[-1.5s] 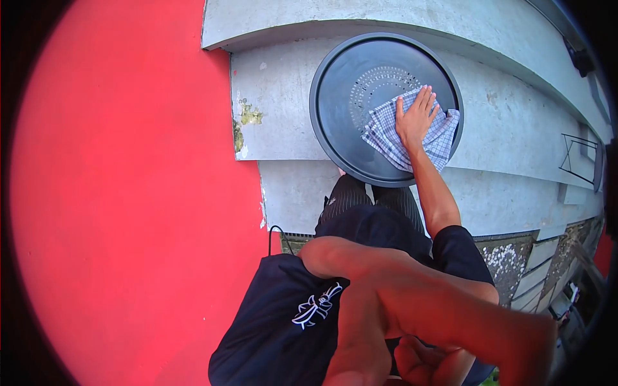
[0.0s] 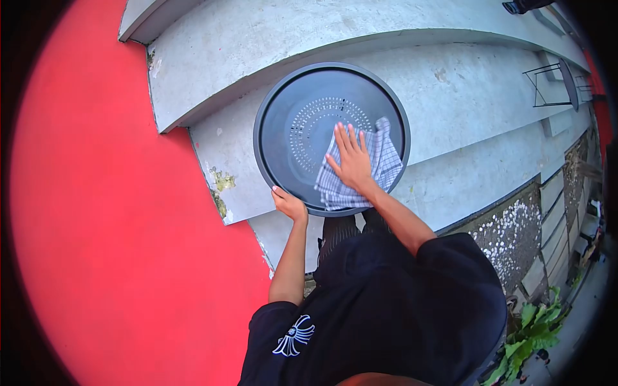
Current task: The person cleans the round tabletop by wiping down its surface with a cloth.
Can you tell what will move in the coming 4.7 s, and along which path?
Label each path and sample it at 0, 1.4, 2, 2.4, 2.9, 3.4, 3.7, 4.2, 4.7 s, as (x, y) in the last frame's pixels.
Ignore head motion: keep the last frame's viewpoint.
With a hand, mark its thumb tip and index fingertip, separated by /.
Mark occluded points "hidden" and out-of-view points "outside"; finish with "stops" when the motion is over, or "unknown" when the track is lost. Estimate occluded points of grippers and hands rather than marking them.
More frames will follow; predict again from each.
blue and white checkered cloth: (357, 167) (335, 128) (341, 163) (361, 139) (352, 148) (348, 128) (358, 157) (363, 150) (353, 163)
left hand: (272, 187)/(280, 188) (361, 135)/(347, 106) (354, 195)/(360, 164) (387, 161)/(386, 132) (369, 174)/(372, 145) (377, 128)/(375, 103) (382, 181)/(393, 160) (389, 169)/(400, 150) (380, 187)/(388, 168)
right hand: (327, 158)/(335, 130) (409, 154)/(405, 158) (419, 144)/(413, 149) (416, 145)/(410, 150) (411, 152)/(406, 155) stops

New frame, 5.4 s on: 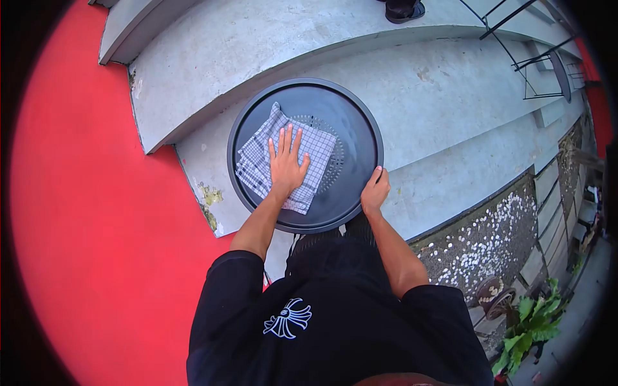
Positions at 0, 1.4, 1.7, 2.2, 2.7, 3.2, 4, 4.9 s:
blue and white checkered cloth: (285, 161) (296, 190) (299, 191) (302, 200) (288, 195) (284, 197) (276, 132) (303, 188)
left hand: (305, 155)/(300, 130) (322, 184)/(310, 163) (323, 184)/(311, 163) (326, 193)/(311, 175) (310, 191)/(299, 168) (309, 193)/(293, 174) (299, 116)/(279, 98) (334, 198)/(332, 174)
right hand: (379, 168)/(375, 172) (554, 162)/(545, 145) (582, 105)/(570, 96) (505, 142)/(500, 136) (395, 184)/(395, 180) (365, 184)/(375, 180) (373, 160)/(381, 166) (373, 164)/(380, 169)

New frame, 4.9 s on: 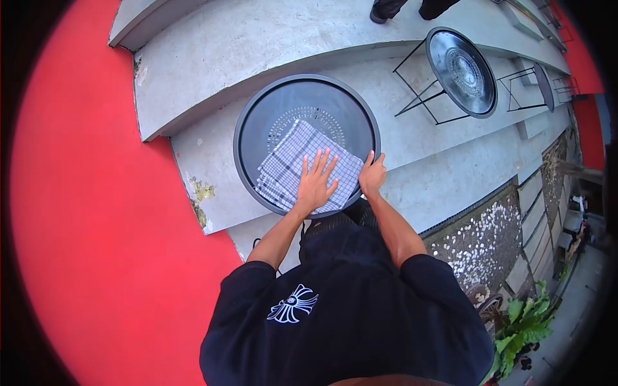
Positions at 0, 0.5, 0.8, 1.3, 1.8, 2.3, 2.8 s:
blue and white checkered cloth: (308, 169) (303, 118) (310, 113) (296, 178) (323, 126) (301, 190) (303, 189)
left hand: (337, 180)/(336, 156) (328, 113)/(320, 91) (337, 104)/(330, 84) (316, 180)/(312, 159) (354, 132)/(352, 112) (306, 194)/(304, 179) (294, 181)/(281, 173)
right hand: (372, 151)/(377, 157) (372, 149)/(378, 155) (374, 148)/(380, 154) (371, 152)/(377, 157) (371, 153)/(377, 158) (365, 165)/(379, 163) (338, 203)/(344, 195)

